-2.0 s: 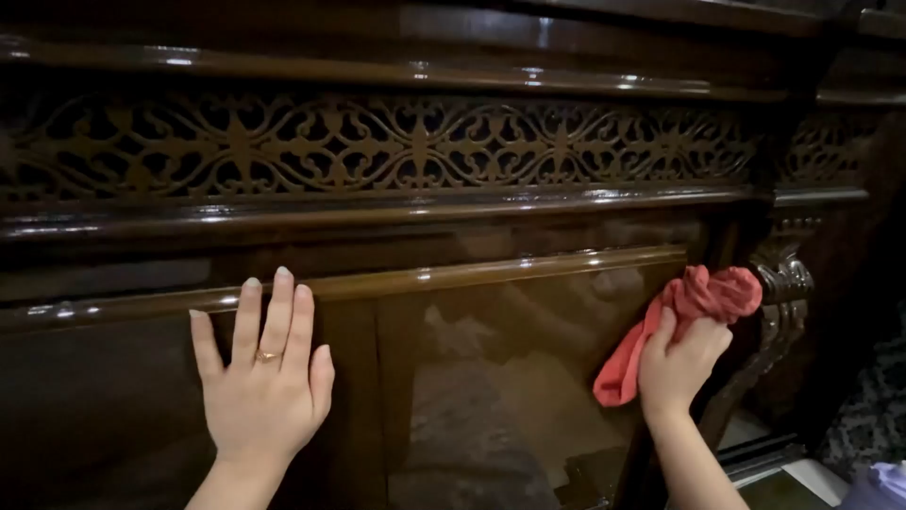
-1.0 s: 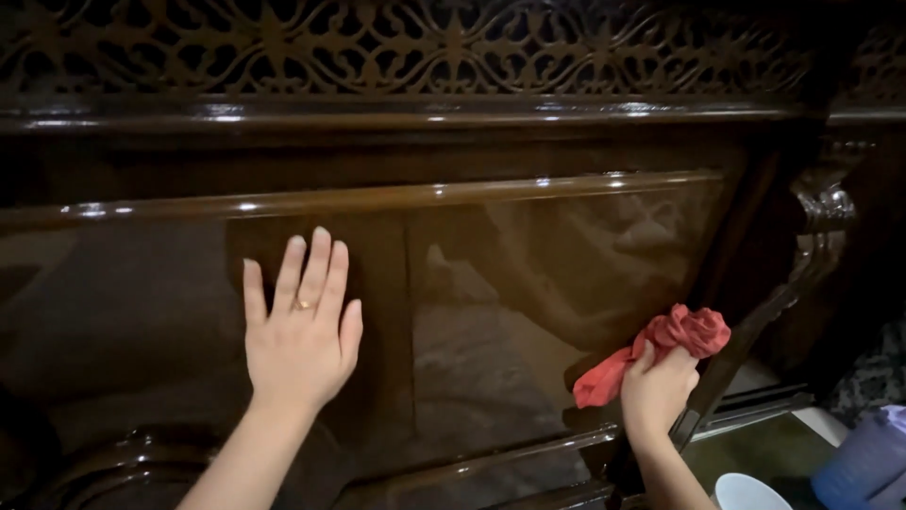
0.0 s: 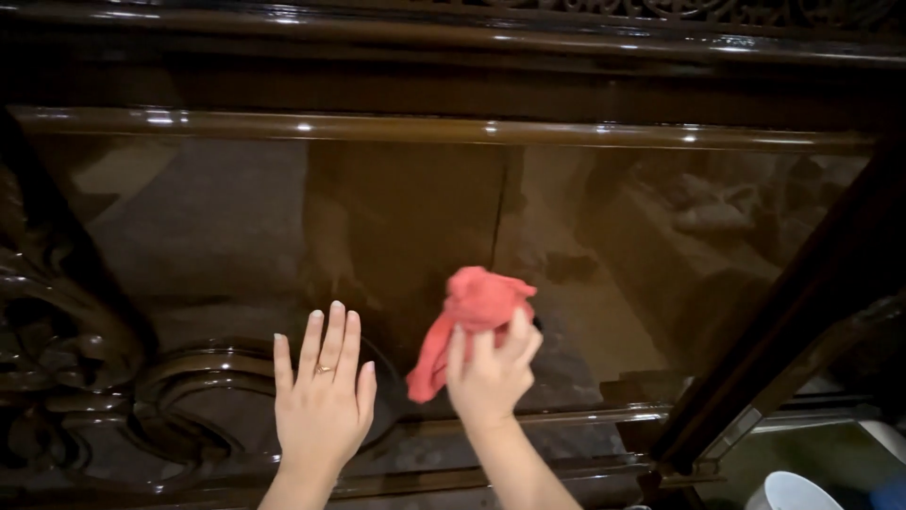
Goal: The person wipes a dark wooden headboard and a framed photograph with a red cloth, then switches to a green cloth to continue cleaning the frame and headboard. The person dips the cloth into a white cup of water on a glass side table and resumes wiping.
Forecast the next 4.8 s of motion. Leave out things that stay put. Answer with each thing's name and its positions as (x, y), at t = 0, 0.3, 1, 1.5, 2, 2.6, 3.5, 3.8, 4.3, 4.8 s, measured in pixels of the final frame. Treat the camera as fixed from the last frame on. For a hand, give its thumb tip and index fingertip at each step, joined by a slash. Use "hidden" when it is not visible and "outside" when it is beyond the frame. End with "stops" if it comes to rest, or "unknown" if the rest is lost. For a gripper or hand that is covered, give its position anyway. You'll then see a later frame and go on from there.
red cloth: (474, 309) (390, 320) (490, 320) (359, 346) (232, 302) (252, 326) (358, 381) (371, 387) (392, 398) (478, 390)
left hand: (369, 364)/(352, 313) (363, 365)/(342, 317) (322, 375)/(300, 324) (285, 375)/(260, 324) (224, 368)/(181, 315) (235, 373)/(191, 330) (305, 419)/(284, 361) (317, 435)/(299, 378) (335, 450)/(316, 391) (381, 444)/(364, 388)
right hand: (462, 329)/(475, 310) (389, 342)/(387, 319) (482, 339)/(502, 309) (360, 363)/(356, 347) (246, 331)/(235, 309) (258, 343)/(244, 317) (359, 400)/(353, 377) (369, 416)/(360, 394) (374, 427)/(357, 402) (466, 401)/(459, 382)

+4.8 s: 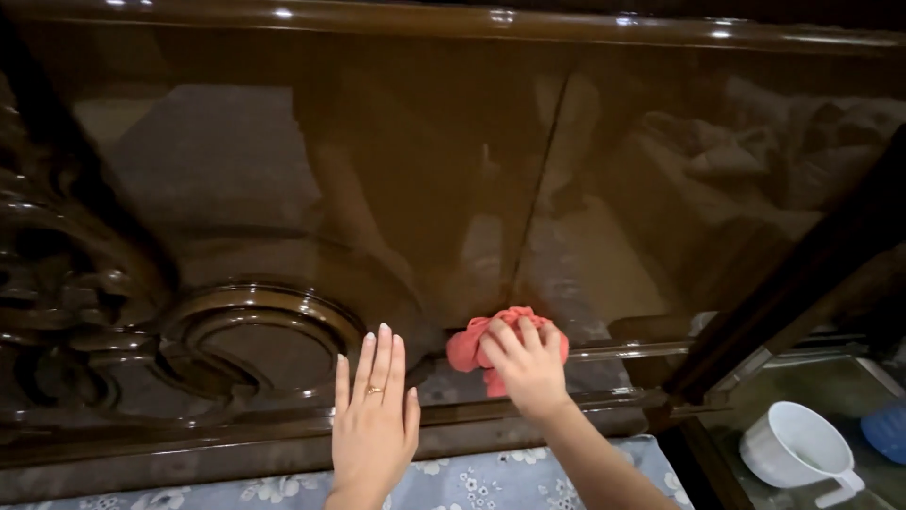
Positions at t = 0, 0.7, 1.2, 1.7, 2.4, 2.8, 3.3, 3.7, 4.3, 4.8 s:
red cloth: (505, 340) (595, 335) (668, 338) (690, 362) (636, 358) (580, 368) (521, 373) (461, 379) (424, 377) (397, 399)
left hand: (413, 392)/(396, 339) (451, 392)/(439, 337) (465, 394)/(456, 337) (472, 400)/(461, 343) (454, 403)/(439, 347) (444, 403)/(428, 349) (439, 407)/(421, 352) (422, 409)/(407, 352) (362, 437)/(341, 377) (317, 472)/(287, 408)
right hand: (493, 351)/(486, 333) (595, 340)/(597, 317) (680, 337)/(685, 315) (705, 356)/(706, 347) (632, 366)/(640, 363) (572, 381)/(577, 379) (508, 387)/(512, 386) (444, 402)/(452, 393) (432, 387)/(437, 346) (404, 404)/(406, 382)

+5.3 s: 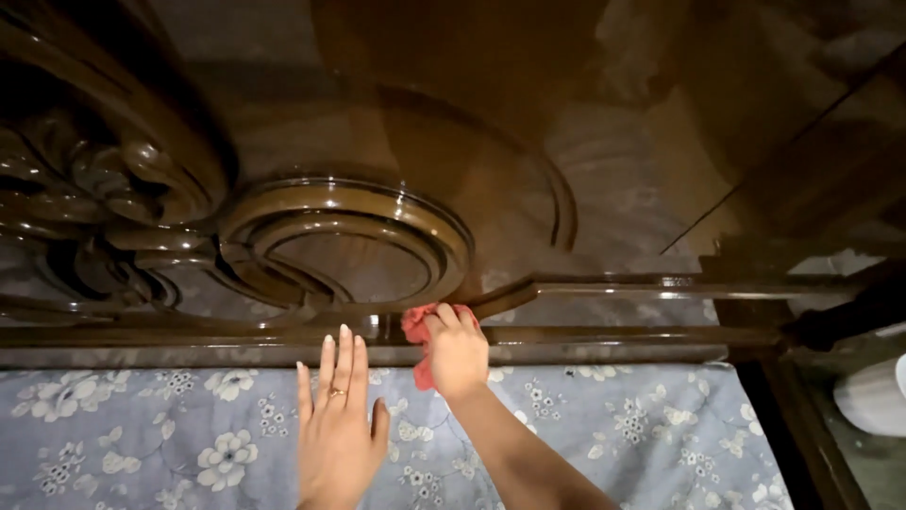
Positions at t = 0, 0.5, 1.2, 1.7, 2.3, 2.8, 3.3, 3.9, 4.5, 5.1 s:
red cloth: (429, 330) (416, 347) (548, 344) (629, 336) (707, 341) (719, 350) (753, 372) (841, 353) (802, 303) (747, 332)
left hand: (380, 406)/(356, 342) (385, 428)/(371, 360) (500, 392)/(502, 328) (552, 395)/(556, 328) (632, 385)/(650, 322) (656, 388)/(688, 330) (695, 392)/(737, 334) (739, 393)/(787, 334) (723, 384)/(757, 326) (722, 386)/(755, 326)
right hand: (432, 334)/(428, 321) (420, 362)/(408, 335) (556, 353)/(540, 324) (636, 348)/(623, 316) (712, 350)/(700, 320) (726, 339)/(717, 329) (765, 382)/(764, 351) (798, 383)/(881, 340) (801, 313)/(818, 283) (733, 350)/(772, 312)

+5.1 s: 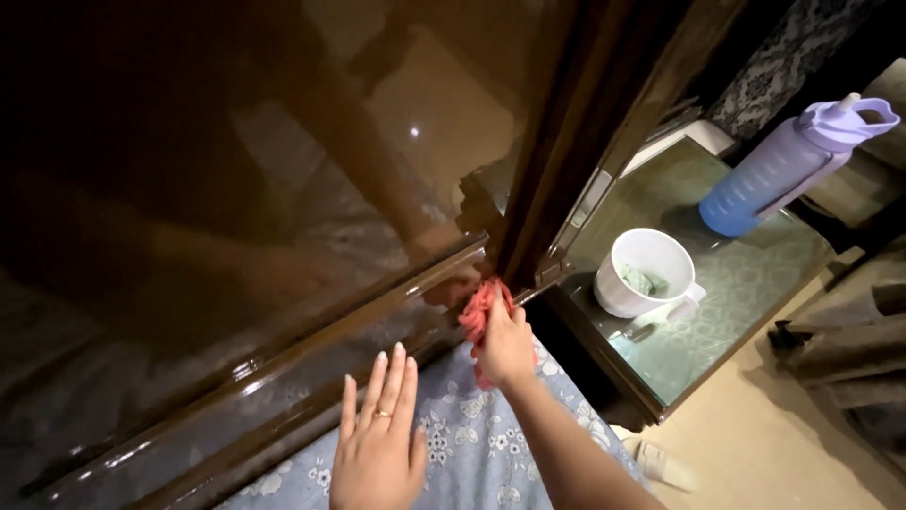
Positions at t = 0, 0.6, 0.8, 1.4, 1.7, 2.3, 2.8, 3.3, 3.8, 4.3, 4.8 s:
red cloth: (484, 316) (443, 363) (465, 351) (501, 349) (517, 369) (577, 286) (566, 295) (625, 256) (747, 141) outside outside
left hand: (419, 436)/(410, 363) (445, 433)/(435, 360) (450, 438)/(441, 365) (468, 439)/(460, 366) (476, 439)/(468, 365) (482, 442)/(467, 367) (512, 428)/(512, 346) (565, 371)/(578, 277) (578, 273)/(621, 92) (624, 194)/outside (847, 42)/outside
right hand: (482, 340)/(495, 286) (446, 373)/(446, 326) (492, 369)/(468, 323) (524, 368)/(510, 313) (539, 384)/(521, 339) (583, 308)/(608, 264) (581, 288)/(583, 257) (649, 268)/(653, 193) (792, 144)/(885, 49) outside outside

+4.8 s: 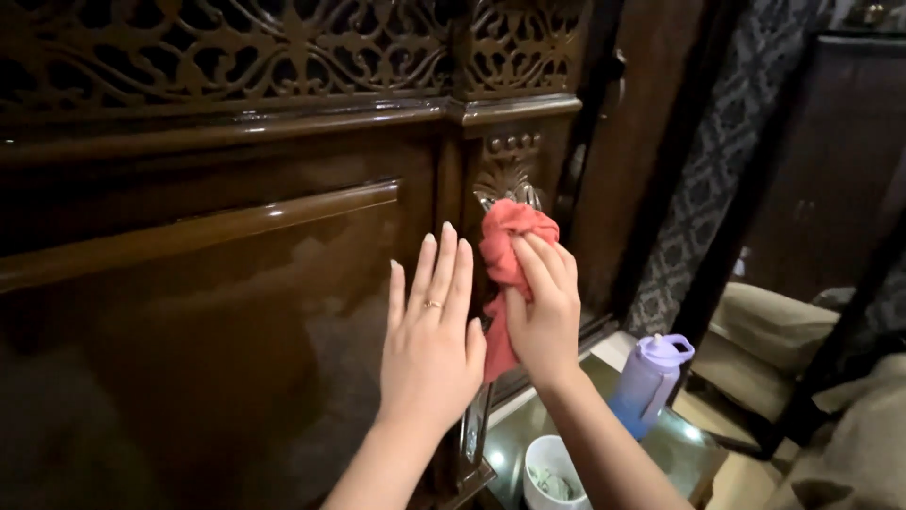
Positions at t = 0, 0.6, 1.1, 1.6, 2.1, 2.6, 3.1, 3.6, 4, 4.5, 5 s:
red cloth: (507, 262) (490, 212) (495, 259) (469, 245) (479, 224) (480, 245) (474, 285) (462, 251) (463, 330) (494, 287) (490, 331)
left hand: (472, 324)/(464, 245) (441, 306)/(442, 220) (437, 316)/(438, 236) (441, 293)/(430, 230) (413, 277)/(415, 197) (413, 289)/(419, 209) (421, 308)/(431, 232) (411, 320)/(433, 240) (416, 321)/(436, 237) (469, 294)/(449, 231) (477, 292)/(460, 225)
right hand: (513, 285)/(513, 239) (496, 209)/(492, 162) (512, 269)/(487, 231) (461, 240)/(455, 196) (484, 205)/(488, 174) (495, 230)/(477, 199) (489, 293)/(472, 253) (452, 244)/(440, 204) (457, 337)/(451, 304) (503, 250)/(501, 220) (499, 293)/(485, 280)

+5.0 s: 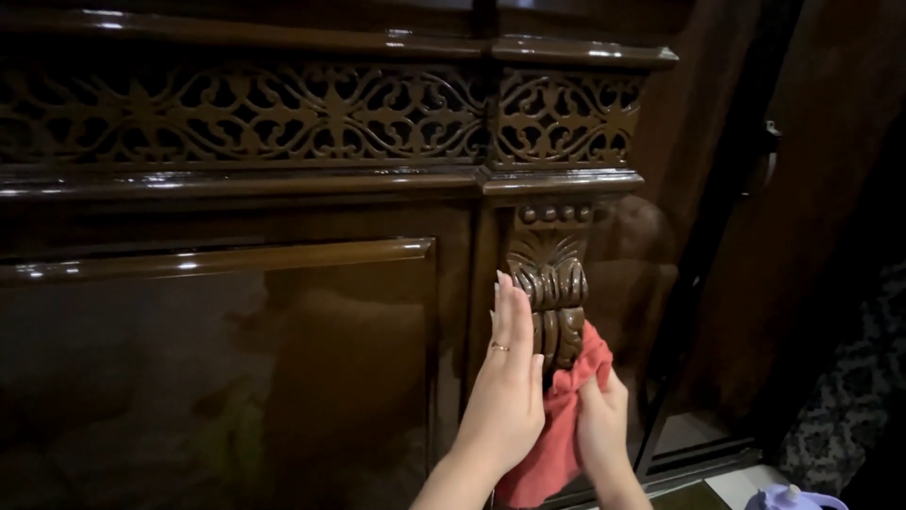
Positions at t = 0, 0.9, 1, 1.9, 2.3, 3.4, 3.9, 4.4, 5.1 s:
red cloth: (563, 408) (613, 351) (623, 300) (583, 423) (626, 350) (596, 396) (573, 443) (545, 501) outside
left hand: (536, 364)/(521, 283) (570, 362)/(545, 313) (568, 364)/(543, 316) (580, 369)/(548, 326) (591, 368)/(560, 323) (531, 502)/(511, 435) outside/(491, 491) outside outside
right hand: (582, 366)/(570, 345) (616, 321)/(620, 292) (627, 277)/(639, 238) (572, 431)/(574, 405) (628, 322)/(630, 293) (604, 348)/(597, 328) (574, 413)/(580, 386) (547, 478)/(553, 449) outside/(540, 499)

